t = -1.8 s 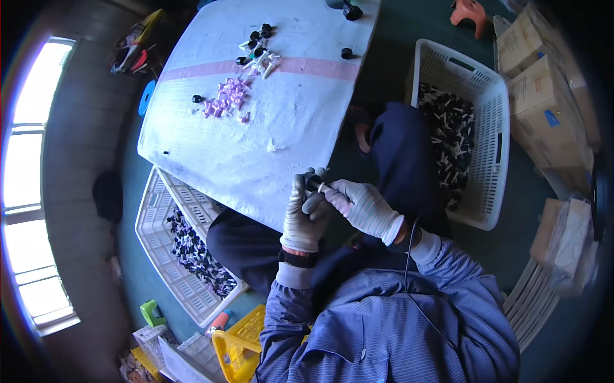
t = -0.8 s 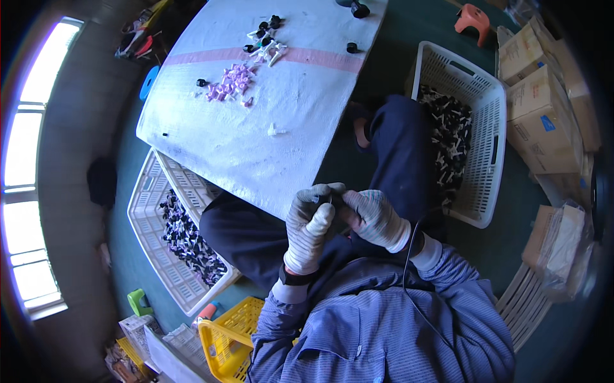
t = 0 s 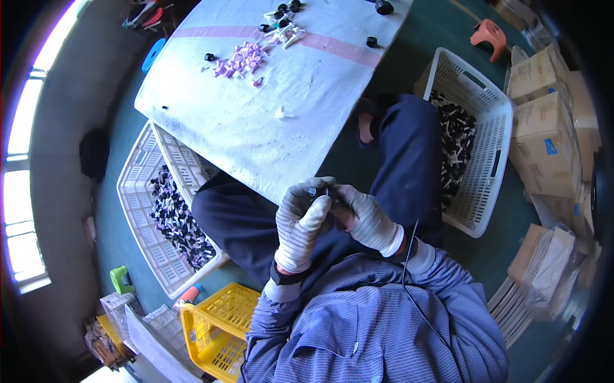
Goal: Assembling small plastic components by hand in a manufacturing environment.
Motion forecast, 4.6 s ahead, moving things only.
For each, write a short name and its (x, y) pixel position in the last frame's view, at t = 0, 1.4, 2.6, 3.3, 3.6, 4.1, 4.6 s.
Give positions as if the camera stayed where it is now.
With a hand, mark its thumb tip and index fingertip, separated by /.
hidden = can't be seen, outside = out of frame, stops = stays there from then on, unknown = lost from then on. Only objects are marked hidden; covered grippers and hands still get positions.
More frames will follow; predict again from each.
black round plastic cap: (319, 191) (318, 231) (317, 236) (314, 235) (310, 236) stops
left hand: (325, 199)/(320, 184) (312, 239)/(318, 223) (312, 241)/(321, 226) (312, 241)/(322, 227) (306, 241)/(318, 227) (306, 236)/(311, 216) (306, 238)/(312, 221)
right hand: (330, 205)/(325, 186) (333, 240)/(327, 235) (329, 240)/(323, 230) (331, 244)/(324, 239) (326, 246)/(316, 239) (325, 237)/(318, 226) (325, 238)/(323, 241)

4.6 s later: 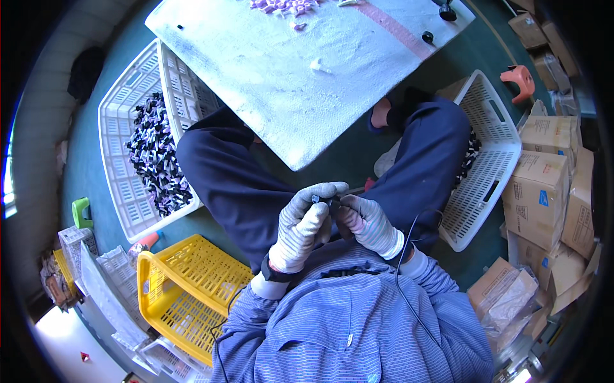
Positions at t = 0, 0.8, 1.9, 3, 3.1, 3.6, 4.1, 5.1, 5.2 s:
black round plastic cap: (321, 200) (315, 146) (332, 135) (334, 133) (337, 131) (340, 132) (344, 134) stops
left hand: (323, 206)/(331, 189) (321, 151)/(324, 139) (338, 138)/(332, 119) (329, 142)/(328, 123) (327, 143)/(329, 125) (326, 144)/(332, 129) (327, 144)/(331, 135) stops
right hand: (338, 211)/(330, 213) (328, 165)/(327, 157) (334, 143)/(333, 130) (326, 134)/(332, 118) (327, 133)/(333, 120) (330, 131)/(334, 125) (326, 128)/(333, 127) stops

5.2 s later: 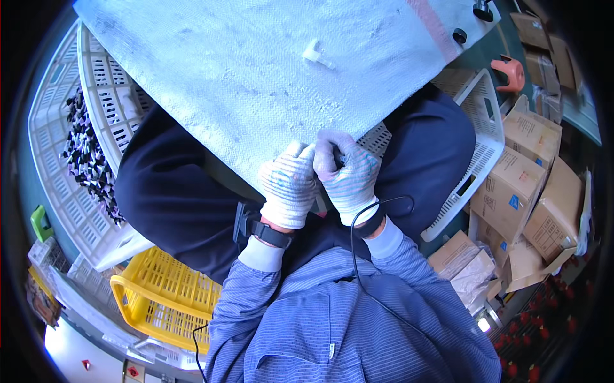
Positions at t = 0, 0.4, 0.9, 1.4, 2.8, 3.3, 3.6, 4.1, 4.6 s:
black round plastic cap: (339, 155) (337, 152) (339, 154) (337, 153) (332, 163) (328, 173) (327, 173) (323, 176) (319, 164)
left hand: (317, 163)/(318, 152) (315, 158)/(314, 154) (321, 163)/(322, 151) (322, 161)/(321, 155) (319, 194)/(310, 155) (350, 190)/(320, 140) (349, 190)/(318, 141) (346, 192)/(319, 143) (338, 174)/(315, 136)
right hand: (317, 145)/(323, 140) (318, 141)/(323, 137) (317, 152)/(316, 137) (313, 151)/(323, 137) (306, 162)/(314, 149) (310, 173)/(323, 161) (310, 174)/(323, 162) (311, 177)/(319, 159) (313, 161)/(319, 151)

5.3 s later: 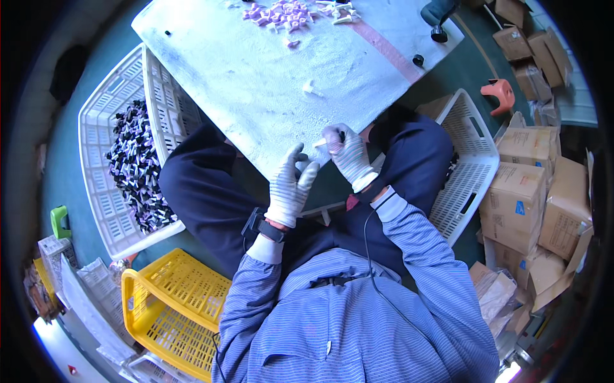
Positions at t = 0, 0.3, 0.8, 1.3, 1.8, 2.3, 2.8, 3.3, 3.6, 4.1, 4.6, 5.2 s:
black round plastic cap: (341, 137) (331, 145) (347, 144) (342, 143) (346, 150) (335, 143) (353, 142) (355, 158) (350, 158) (349, 158) (347, 161) (330, 146)
white plastic stem piece: (320, 143) hidden hidden hidden hidden (330, 156) (339, 153) (347, 160) (342, 161) (341, 162) (341, 163) hidden
left hand: (316, 166)/(301, 146) (321, 159)/(317, 146) (327, 157)/(330, 147) (326, 156)/(326, 148) (332, 164)/(328, 154) (328, 164)/(325, 156) (335, 165)/(332, 159) (342, 172)/(339, 164) (343, 173)/(342, 163) (341, 170)/(335, 171) (339, 172)/(335, 165) (326, 162)/(322, 153)
right hand: (325, 132)/(324, 139) (317, 140)/(322, 142) (324, 137)/(331, 134) (325, 142)/(330, 136) (330, 147)/(331, 140) (328, 158)/(331, 136) (347, 150)/(338, 139) (367, 146)/(345, 146) (363, 149)/(339, 150) (359, 152)/(338, 153) (355, 153)/(338, 152) (323, 152)/(328, 137)

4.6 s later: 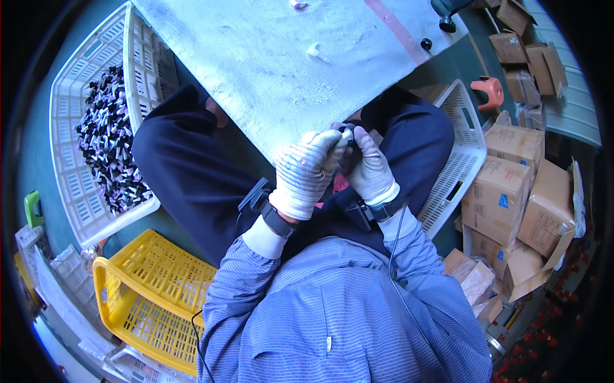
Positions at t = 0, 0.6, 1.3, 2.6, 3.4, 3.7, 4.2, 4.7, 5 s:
black round plastic cap: (349, 133) (330, 116) (330, 119) (322, 113) (334, 101) (327, 109) (320, 109) (316, 113) (323, 107)
white plastic stem piece: (346, 135) hidden hidden hidden hidden hidden hidden hidden (304, 117)
left hand: (343, 144)/(339, 136) (323, 133)/(318, 124) (323, 132)/(320, 124) (312, 129)/(313, 115) (312, 126)/(309, 108) (322, 126)/(314, 104) (319, 129)/(312, 102) (325, 123)/(314, 102) (319, 124)/(315, 103)
right hand: (360, 126)/(340, 123) (323, 121)/(328, 106) (320, 122)/(326, 110) (308, 116)/(315, 106) (315, 106)/(325, 100) (313, 111)/(323, 95) (310, 115)/(320, 99) (315, 118)/(316, 102) (310, 114)/(319, 98)

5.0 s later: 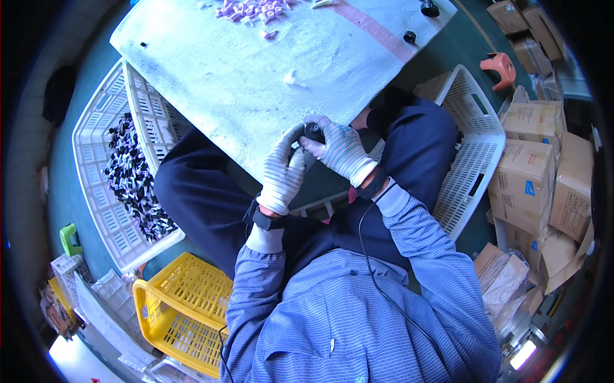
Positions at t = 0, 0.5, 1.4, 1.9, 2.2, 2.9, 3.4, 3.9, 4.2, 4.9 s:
black round plastic cap: (313, 131) (316, 132) (310, 133) (312, 132) (313, 131) (309, 132) (325, 124) (345, 132) (353, 138) (356, 151)
white plastic stem piece: (296, 146) hidden hidden hidden hidden hidden (304, 136) (300, 150) (320, 156) (339, 166)
left hand: (309, 150)/(304, 129) (315, 146)/(309, 129) (313, 142)/(308, 130) (313, 145)/(310, 132) (314, 146)/(310, 135) (310, 145)/(302, 126) (310, 150)/(306, 140) (310, 162)/(309, 154) (323, 171)/(323, 159) (337, 183)/(344, 171)
right hand: (301, 142)/(309, 123) (304, 138)/(311, 125) (303, 135)/(308, 119) (302, 138)/(306, 122) (302, 137)/(308, 123) (299, 140)/(306, 122) (312, 131)/(309, 124) (357, 118)/(324, 130) (368, 127)/(334, 136) (373, 136)/(338, 145)

